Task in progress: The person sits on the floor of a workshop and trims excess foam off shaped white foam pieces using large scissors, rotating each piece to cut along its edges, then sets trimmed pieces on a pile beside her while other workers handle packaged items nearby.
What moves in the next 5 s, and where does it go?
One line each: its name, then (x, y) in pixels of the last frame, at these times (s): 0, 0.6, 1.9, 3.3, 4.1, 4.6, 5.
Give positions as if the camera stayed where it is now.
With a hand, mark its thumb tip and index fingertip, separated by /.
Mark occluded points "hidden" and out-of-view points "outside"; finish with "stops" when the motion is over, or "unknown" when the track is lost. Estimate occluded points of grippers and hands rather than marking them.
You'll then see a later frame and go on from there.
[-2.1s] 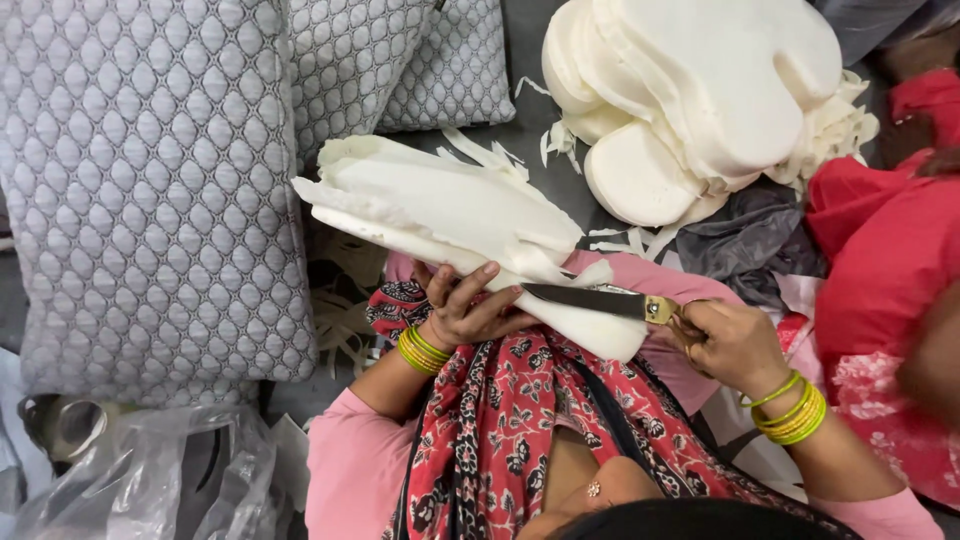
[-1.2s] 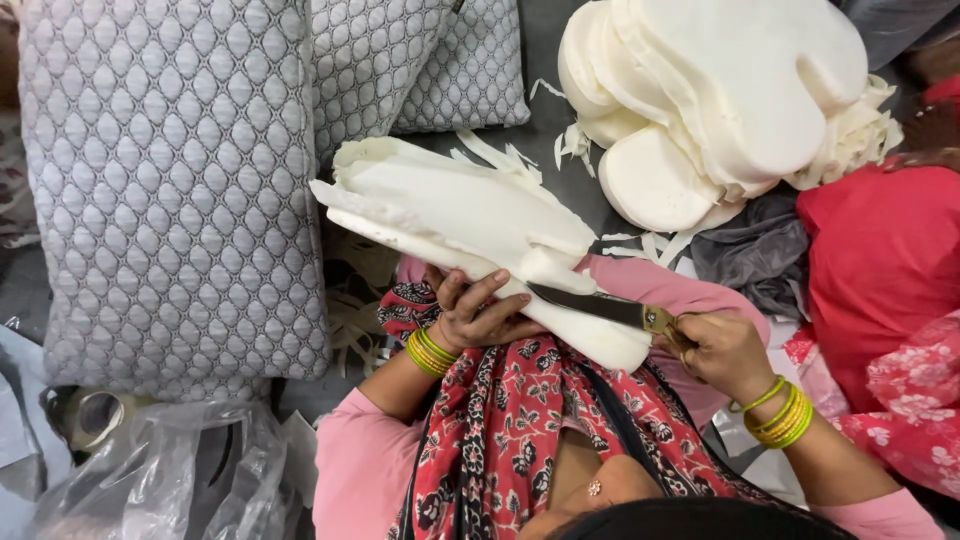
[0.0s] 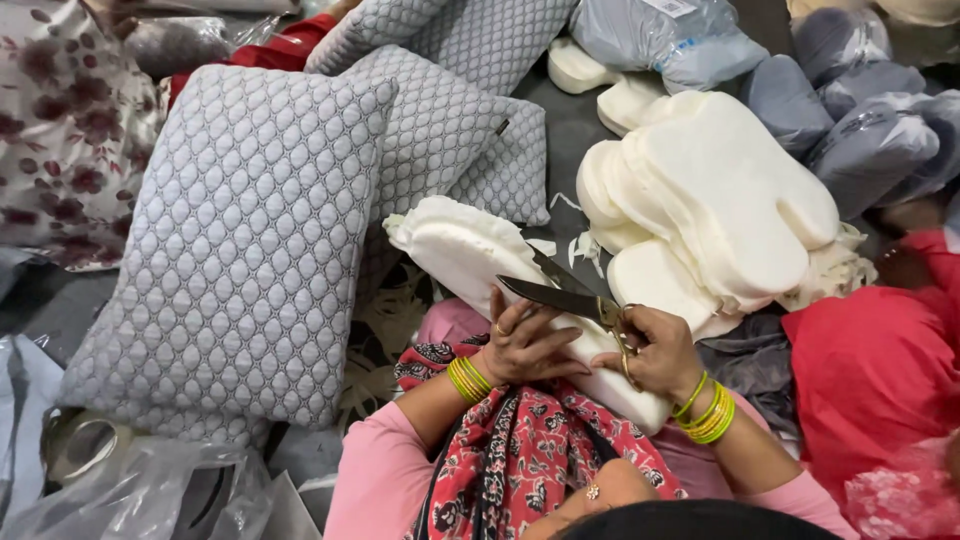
large scissors with brass handles: (603, 309) (600, 308) (648, 291) (655, 260) (641, 235) (645, 223) (643, 217)
white contoured foam cushion: (518, 300) (519, 302) (531, 299) stops
left hand: (587, 368)/(577, 329) (587, 368)/(575, 330) (598, 377)/(593, 342) (605, 378)/(598, 343) (608, 372)/(600, 340) stops
right hand: (591, 364)/(624, 335) (592, 354)/(625, 338) (649, 345)/(674, 331) (676, 312)/(692, 311) (673, 286)/(722, 277) (671, 276)/(723, 266) (671, 267)/(735, 251)

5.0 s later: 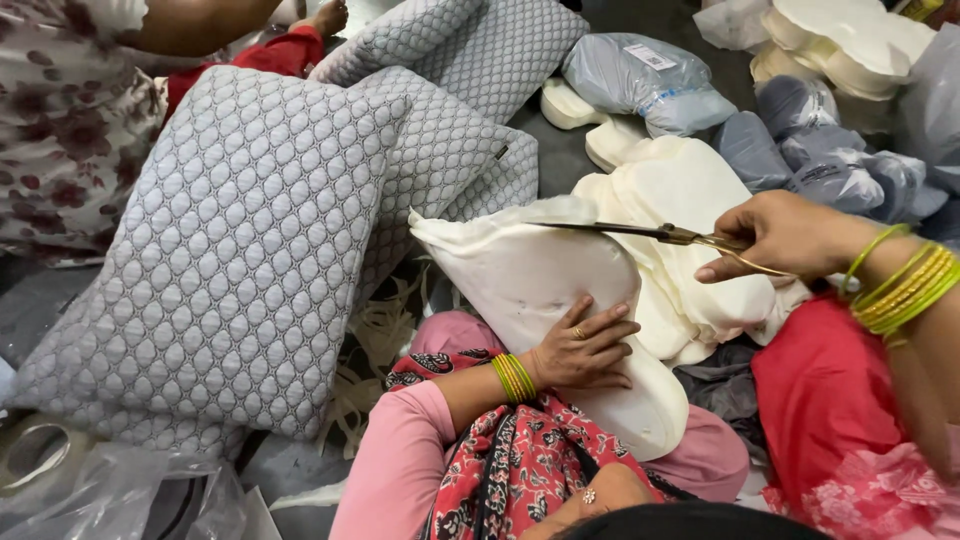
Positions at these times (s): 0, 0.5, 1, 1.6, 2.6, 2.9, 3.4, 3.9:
large scissors with brass handles: (667, 234) (666, 229) (666, 206) (657, 201) (629, 208) (629, 203) (730, 137) (739, 307)
white contoured foam cushion: (558, 310) (558, 309) (562, 308) (561, 308) (569, 306) stops
left hand: (631, 381)/(621, 348) (630, 380)/(620, 347) (634, 376)/(623, 345) (635, 374)/(624, 341) (641, 372)/(627, 341) (641, 368)/(626, 338) (637, 359)/(626, 327) (613, 338)/(646, 290)
right hand: (694, 279)/(751, 268) (688, 272)/(739, 266) (696, 260)/(751, 227) (695, 243)/(743, 211) (660, 242)/(706, 214) (669, 234)/(697, 209) (748, 199)/(805, 175) (732, 353)/(735, 353)

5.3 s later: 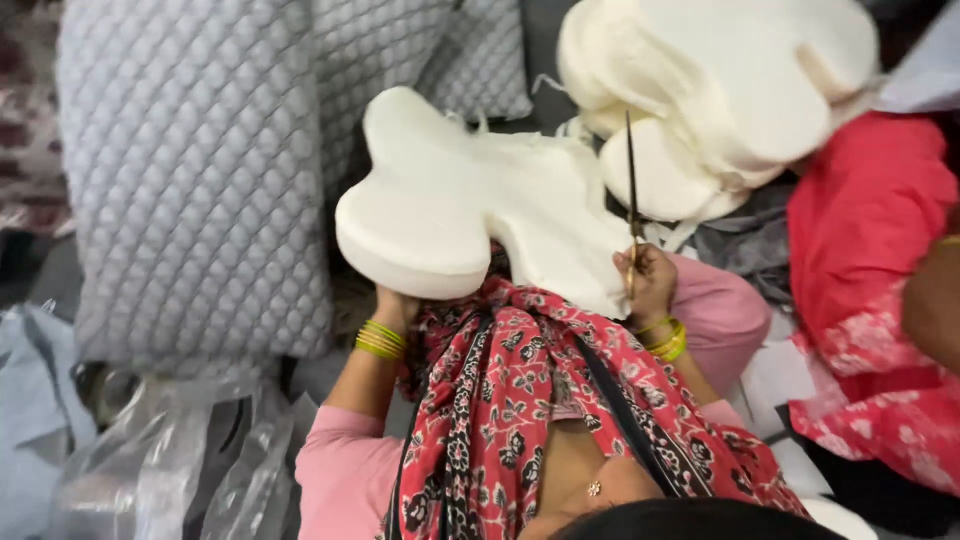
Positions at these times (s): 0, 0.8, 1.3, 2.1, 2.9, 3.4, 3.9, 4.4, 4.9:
large scissors with brass handles: (634, 222) (622, 181) (703, 209) (782, 268) (668, 290) (655, 285) (652, 294) (670, 299) (683, 306)
white contoured foam cushion: (483, 198) (471, 168) (454, 185) (532, 219) (516, 200) (509, 210) (510, 220) stops
left hand: (399, 241)/(410, 227) (537, 247)/(526, 218) (550, 247)/(496, 217) (530, 206)/(529, 151) (479, 207)/(486, 148) (475, 217)/(482, 155) (486, 222)/(486, 160) (497, 222)/(494, 161) (521, 245)/(531, 180)
right hand: (618, 254)/(627, 257) (604, 248)/(609, 226) (675, 250)/(686, 251) (744, 314)/(759, 288) (651, 346)/(684, 301) (639, 323)/(670, 306) (629, 343)/(662, 309) (649, 334)/(679, 319) (663, 342)/(698, 326)

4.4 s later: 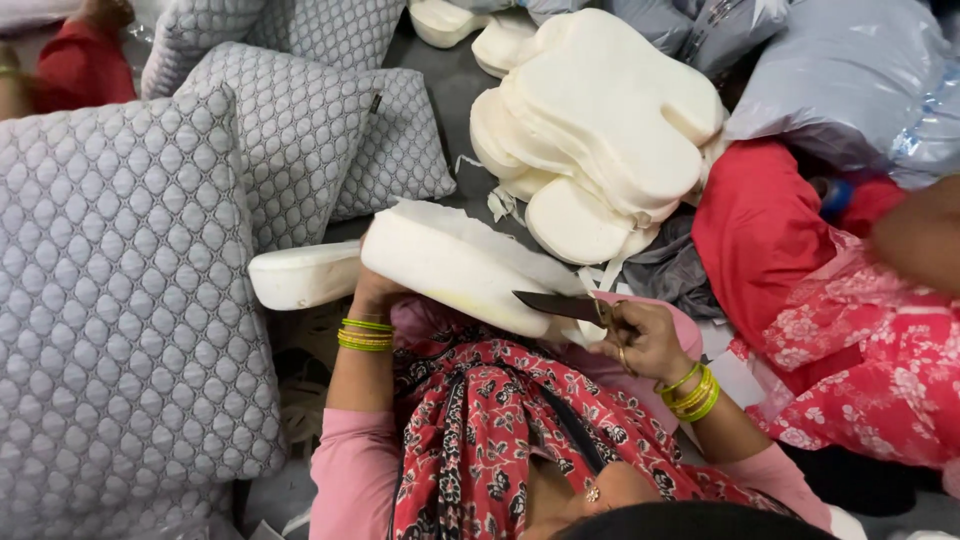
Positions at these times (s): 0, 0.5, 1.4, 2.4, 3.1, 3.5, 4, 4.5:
large scissors with brass handles: (600, 310) (612, 315) (615, 321) (642, 332) (638, 335) (631, 332) (652, 311) (672, 291)
white contoured foam cushion: (442, 270) (441, 272) (448, 277) (459, 275) (457, 281) (456, 280) (460, 277) (471, 276)
left hand: (426, 272)/(411, 216) (454, 290)/(450, 227) (463, 297)/(457, 236) (515, 323)/(512, 274) (525, 334)/(525, 289) (531, 332)/(528, 294) (532, 333)/(526, 288) (515, 312)/(504, 260)
right hand: (590, 348)/(612, 328) (604, 351)/(630, 330) (605, 355)/(627, 340) (644, 375)/(674, 356) (645, 372)/(668, 358) (639, 371)/(663, 356) (641, 344)/(653, 337) (659, 323)/(666, 321)

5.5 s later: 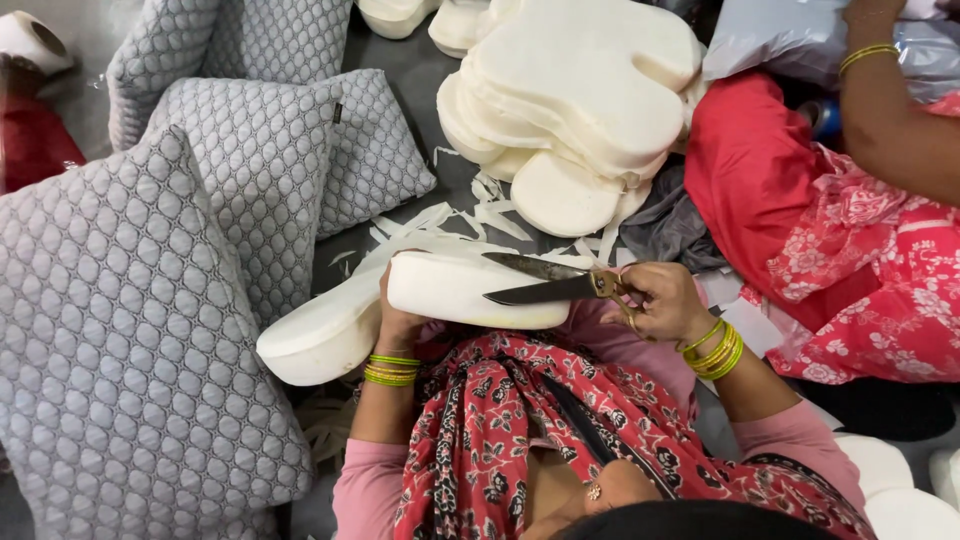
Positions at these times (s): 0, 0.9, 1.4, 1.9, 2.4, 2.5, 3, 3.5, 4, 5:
large scissors with brass handles: (600, 282) (599, 286) (638, 248) (590, 216) (658, 252) (675, 264) (658, 292) (649, 292) (648, 294) (666, 302)
white contoured foam cushion: (420, 288) (420, 289) (438, 271) (475, 240) (429, 221) (428, 213) (422, 214) (418, 217) (419, 223) (432, 234)
left hand: (448, 295)/(426, 255) (451, 293)/(430, 257) (418, 264)/(404, 234) (347, 212)/(362, 183) (336, 248)/(313, 223) (338, 245)/(313, 224) (341, 243)/(311, 223) (343, 248)/(312, 228) (346, 255)/(314, 234) (364, 265)/(328, 236)
right hand: (601, 322)/(627, 293) (600, 325)/(630, 300) (620, 287)/(637, 266) (585, 259)/(591, 257) (667, 300)/(667, 283) (684, 316)/(688, 293) (663, 349)/(670, 301) (653, 339)/(668, 310) (651, 347)/(665, 311) (672, 341)/(687, 323)

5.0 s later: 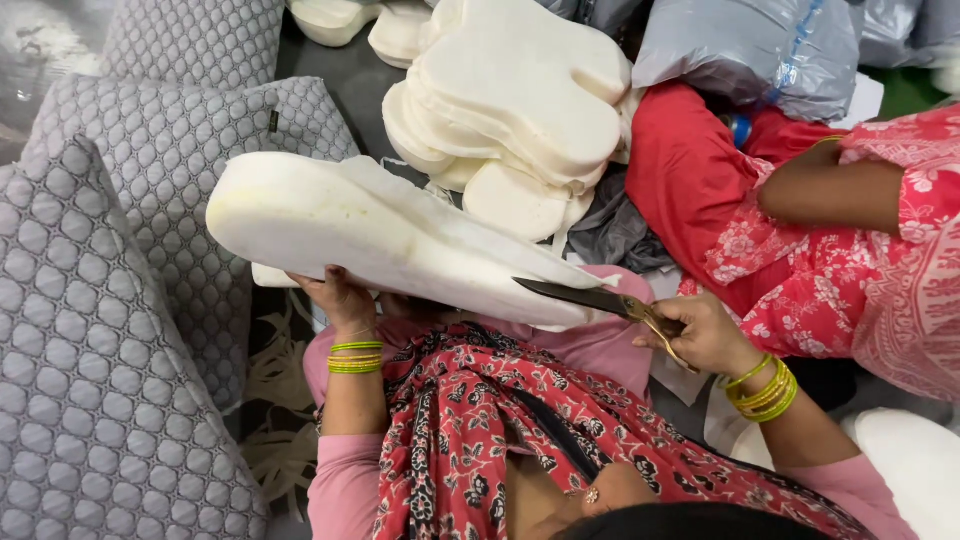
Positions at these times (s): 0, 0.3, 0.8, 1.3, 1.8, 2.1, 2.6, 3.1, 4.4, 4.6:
large scissors with brass handles: (631, 307) (628, 308) (618, 320) (613, 328) (604, 333) (607, 327) (606, 322) (603, 270) (722, 263) (709, 276)
white contoured foam cushion: (402, 240) (407, 246) (412, 255) (416, 265) (416, 277) (419, 277) (421, 269) (435, 219) (473, 212) (454, 259)
left hand: (331, 273)/(290, 242) (339, 277)/(294, 245) (351, 281)/(307, 249) (356, 289)/(314, 259) (358, 299)/(319, 268) (361, 296)/(323, 264) (359, 288)/(325, 257) (379, 217)/(338, 193) (345, 111)/(342, 66) (338, 159)/(328, 108)
right hand: (638, 345)/(651, 328) (640, 356)/(659, 335) (633, 362)/(645, 343) (631, 363)/(639, 348) (614, 368)/(635, 352) (620, 354)/(638, 342) (622, 348)/(632, 340) (593, 306)/(602, 296) (692, 307)/(716, 288) (692, 326)/(713, 301)

